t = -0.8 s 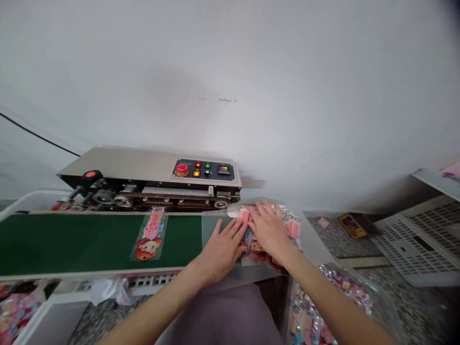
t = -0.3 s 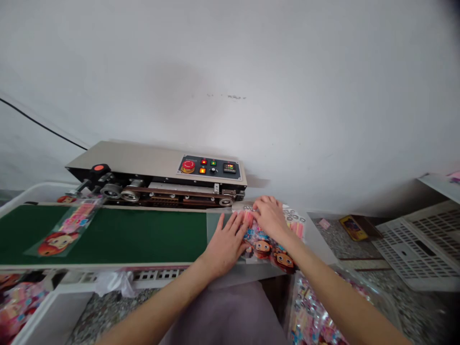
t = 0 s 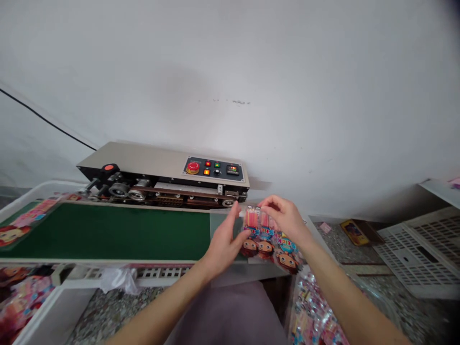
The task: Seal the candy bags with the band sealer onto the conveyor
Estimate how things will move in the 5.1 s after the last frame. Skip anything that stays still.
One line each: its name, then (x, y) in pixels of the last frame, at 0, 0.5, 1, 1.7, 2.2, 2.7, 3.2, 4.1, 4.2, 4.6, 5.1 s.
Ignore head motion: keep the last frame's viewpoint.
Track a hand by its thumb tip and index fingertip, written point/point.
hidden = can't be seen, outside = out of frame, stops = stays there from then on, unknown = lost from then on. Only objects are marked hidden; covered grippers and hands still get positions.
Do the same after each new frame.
pink candy bag with cartoon girl: (250, 231) (247, 241) (247, 236) (208, 229) (138, 224) (138, 224) hidden hidden hidden hidden hidden
pink and orange candy bag with cartoon girl: (266, 236) (266, 236) (266, 236) (241, 233) (209, 227) (138, 223) (138, 223) hidden hidden hidden hidden
pink candy bag with cartoon girl: hidden hidden hidden (260, 238) (245, 230) (217, 228) (147, 224) hidden hidden hidden hidden
yellow candy bag with cartoon girl: hidden hidden hidden hidden hidden hidden (266, 232) (217, 229) (203, 226) (148, 226) (148, 226)
pink and yellow candy bag with cartoon girl: hidden hidden hidden hidden hidden hidden hidden (254, 233) (253, 232) (253, 232) (241, 232)
left hand: (249, 230)/(241, 204) (242, 216)/(244, 216) (252, 247)/(256, 224) (237, 234)/(239, 220) (235, 234)/(232, 218) (228, 236)/(228, 220) (271, 257)/(270, 234) (231, 234)/(231, 220) (232, 230)/(234, 219) (255, 241)/(258, 223) (249, 241)/(252, 223)
right hand: (261, 208)/(262, 210) (250, 210)/(250, 213) (247, 206)/(244, 207) (258, 229)/(256, 217) (248, 230)/(248, 216) (252, 231)/(249, 217) (270, 225)/(271, 213) (253, 226)/(255, 211) (250, 224)/(253, 210) (261, 232)/(261, 217) (256, 236)/(258, 218)

